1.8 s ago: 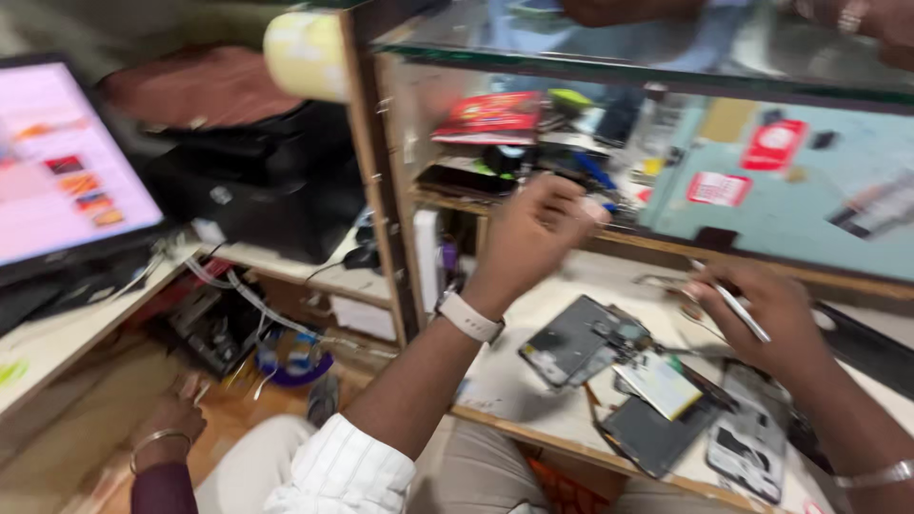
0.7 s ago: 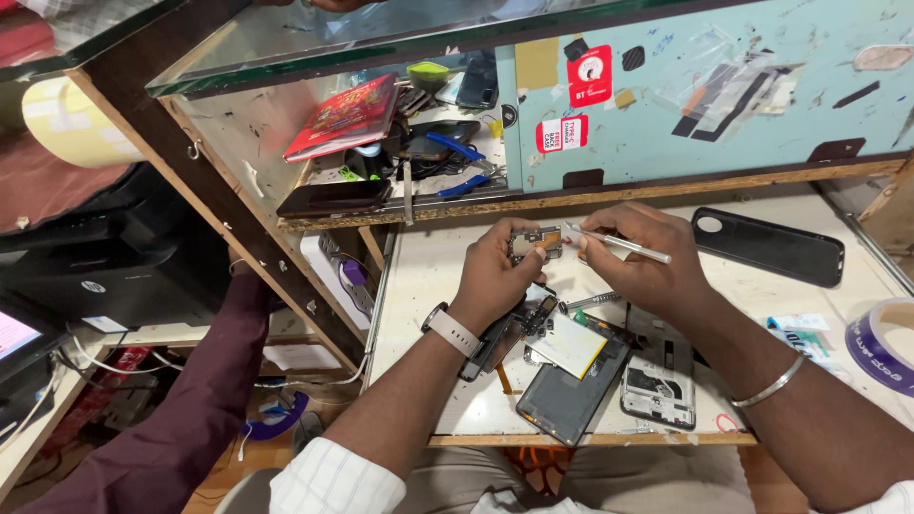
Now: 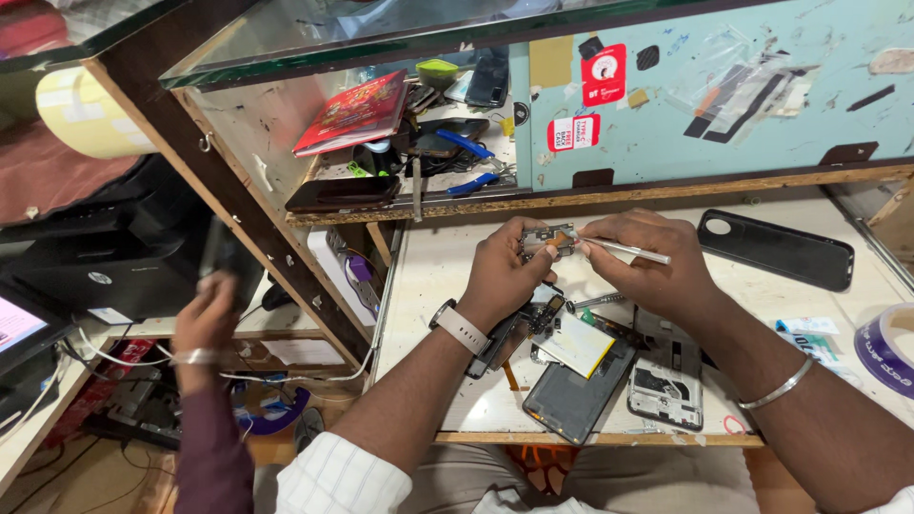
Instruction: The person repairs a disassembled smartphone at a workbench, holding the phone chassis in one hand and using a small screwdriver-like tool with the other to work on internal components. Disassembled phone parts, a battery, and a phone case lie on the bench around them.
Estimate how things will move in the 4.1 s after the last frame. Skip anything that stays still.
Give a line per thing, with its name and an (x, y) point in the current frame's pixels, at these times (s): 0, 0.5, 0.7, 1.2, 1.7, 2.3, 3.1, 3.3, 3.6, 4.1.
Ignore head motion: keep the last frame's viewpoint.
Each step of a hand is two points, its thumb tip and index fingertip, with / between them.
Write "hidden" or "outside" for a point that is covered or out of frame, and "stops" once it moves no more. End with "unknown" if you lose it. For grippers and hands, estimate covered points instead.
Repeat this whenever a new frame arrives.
slim silver precision knife tool: (624, 248) (602, 221) (620, 226) (634, 251) (616, 265) (613, 265) (617, 260) stops
left hand: (554, 252)/(549, 235) (556, 242)/(549, 223) (556, 241)/(548, 223) (555, 246)/(560, 234) (562, 257)/(571, 255) (561, 257)/(569, 257) (562, 252)/(572, 250) stops
right hand: (591, 255)/(588, 236) (582, 227)/(583, 219) (590, 223)/(595, 216) (598, 253)/(590, 236) (587, 268)/(570, 251) (586, 268)/(568, 251) (589, 263)/(574, 248) stops

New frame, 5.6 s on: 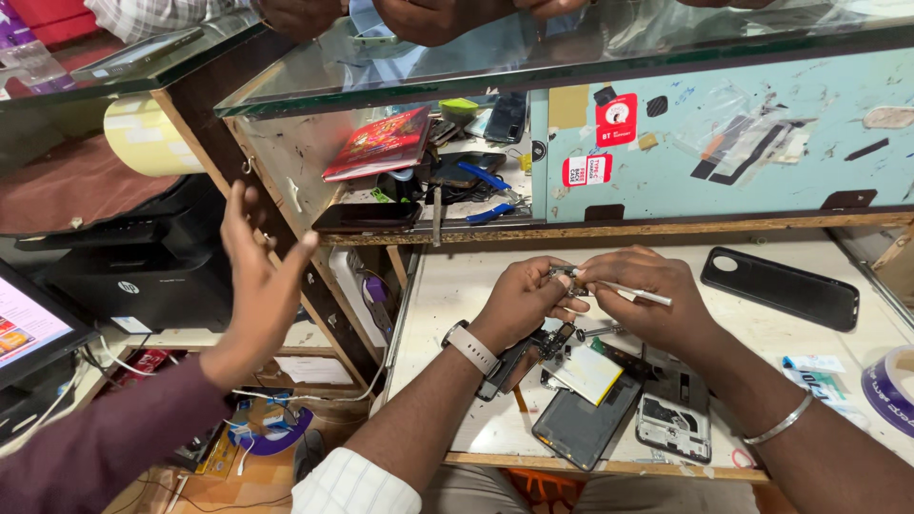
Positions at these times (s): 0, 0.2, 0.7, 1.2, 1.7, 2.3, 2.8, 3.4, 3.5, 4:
small phone circuit board: (566, 276) (563, 274) (564, 275) (563, 276) (574, 274) (578, 275) (577, 282) (582, 284) (582, 285) (586, 292)
slim silver precision knife tool: (631, 291) (625, 293) (627, 293) (623, 294) (638, 266) (616, 286) (624, 285) (632, 274) stops
left hand: (567, 277)/(580, 278) (567, 277)/(580, 277) (567, 278)/(580, 278) (567, 278)/(580, 277) (562, 273)/(568, 269) (560, 271)/(555, 264) (559, 272)/(558, 262) (555, 281)/(558, 276) (557, 285)/(558, 278) (568, 291)/(557, 284)
right hand: (597, 294)/(583, 279) (595, 296)/(580, 280) (595, 295)/(582, 280) (594, 296)/(580, 279) (603, 266)/(597, 245) (581, 281)/(586, 264) (591, 280)/(585, 266) stops

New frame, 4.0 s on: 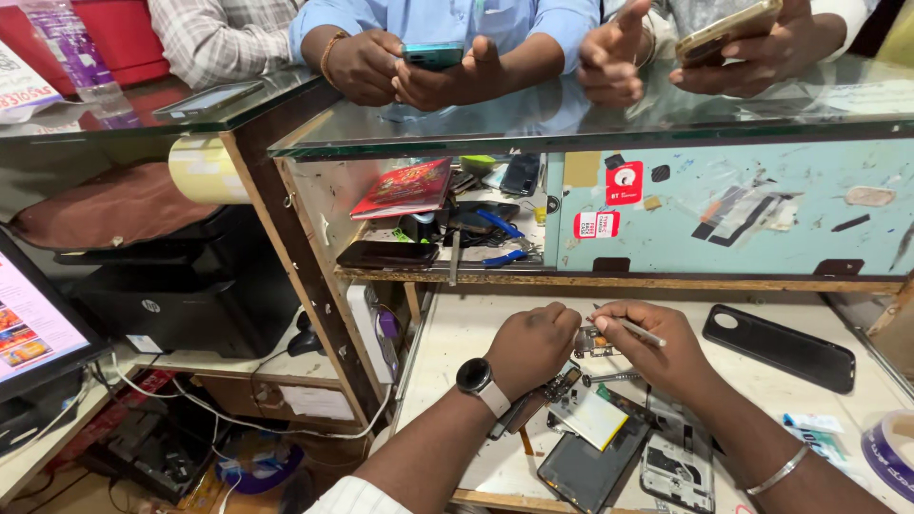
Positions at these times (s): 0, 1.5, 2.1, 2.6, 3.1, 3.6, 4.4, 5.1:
slim silver precision knife tool: (634, 328) (632, 329) (636, 327) (633, 334) (622, 331) (620, 325) (611, 321) (619, 322)

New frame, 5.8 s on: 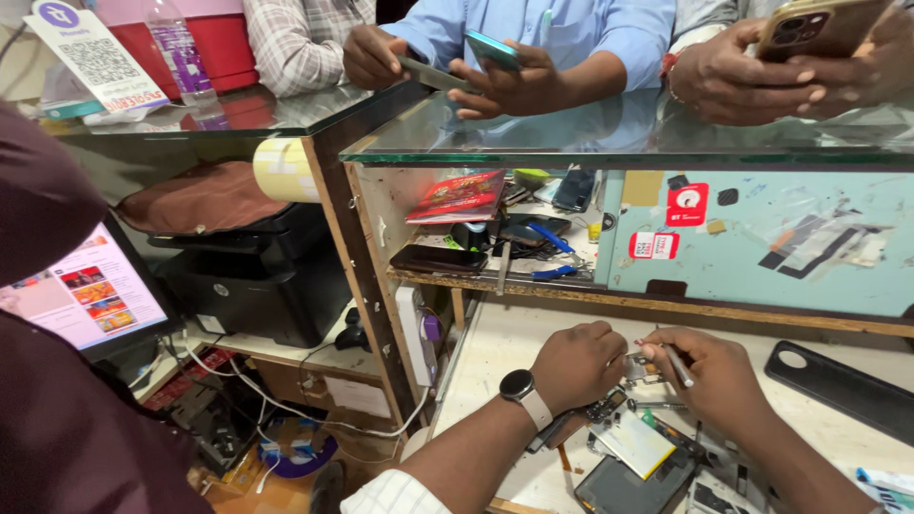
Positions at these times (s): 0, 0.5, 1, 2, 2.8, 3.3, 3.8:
small phone circuit board: (643, 370) (639, 369) (648, 369) (645, 347) (634, 364) (635, 345) (614, 333)
slim silver precision knife tool: (676, 360) (669, 362) (669, 364) (695, 356) (685, 358) (691, 357) (718, 358)
left hand: (623, 362)/(617, 357) (627, 373)/(614, 363) (626, 374)/(622, 365) (599, 336)/(588, 335) (622, 347)/(634, 341) (632, 356)/(632, 335) (610, 328)/(620, 320)
right hand: (644, 353)/(647, 342) (642, 354)/(647, 342) (647, 355)/(649, 345) (664, 345)/(661, 336) (656, 356)/(656, 339) (656, 355)/(661, 341) (674, 344)/(664, 323)

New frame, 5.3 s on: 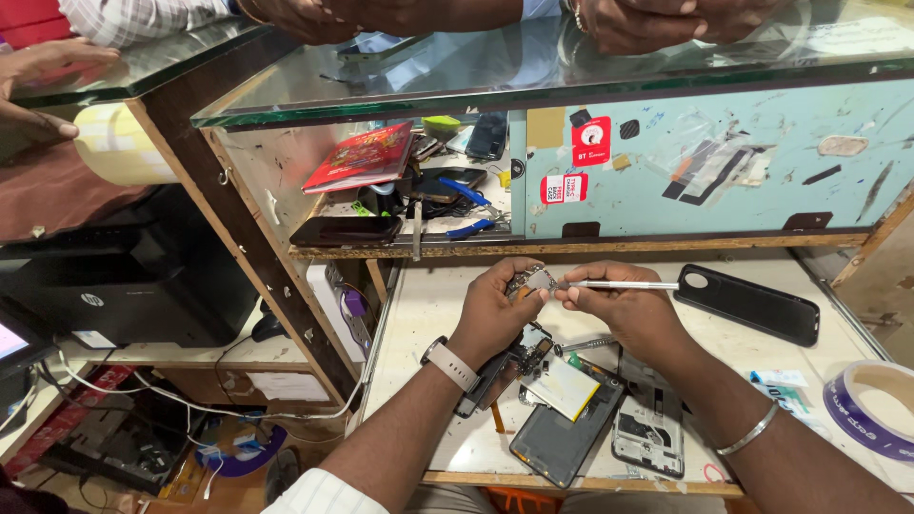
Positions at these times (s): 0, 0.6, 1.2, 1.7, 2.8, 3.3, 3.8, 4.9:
small phone circuit board: (533, 283) (535, 285) (536, 286) (536, 286) (546, 295) (530, 278) (530, 274) (538, 281)
slim silver precision knife tool: (618, 284) (616, 285) (615, 287) (584, 312) (574, 325) (591, 328) (610, 312) (619, 300)
left hand: (545, 295)/(540, 270) (545, 298)/(541, 272) (546, 298)/(543, 273) (547, 298)/(545, 273) (557, 301)/(558, 281) (536, 285)/(533, 268) (535, 281)/(532, 262) (540, 290)/(539, 270)
right hand: (574, 295)/(568, 282) (573, 296)/(565, 283) (571, 299)/(563, 287) (570, 298)/(568, 281) (564, 315)/(566, 287) (572, 314)/(569, 291) (578, 290)/(570, 282) (572, 297)/(573, 284)

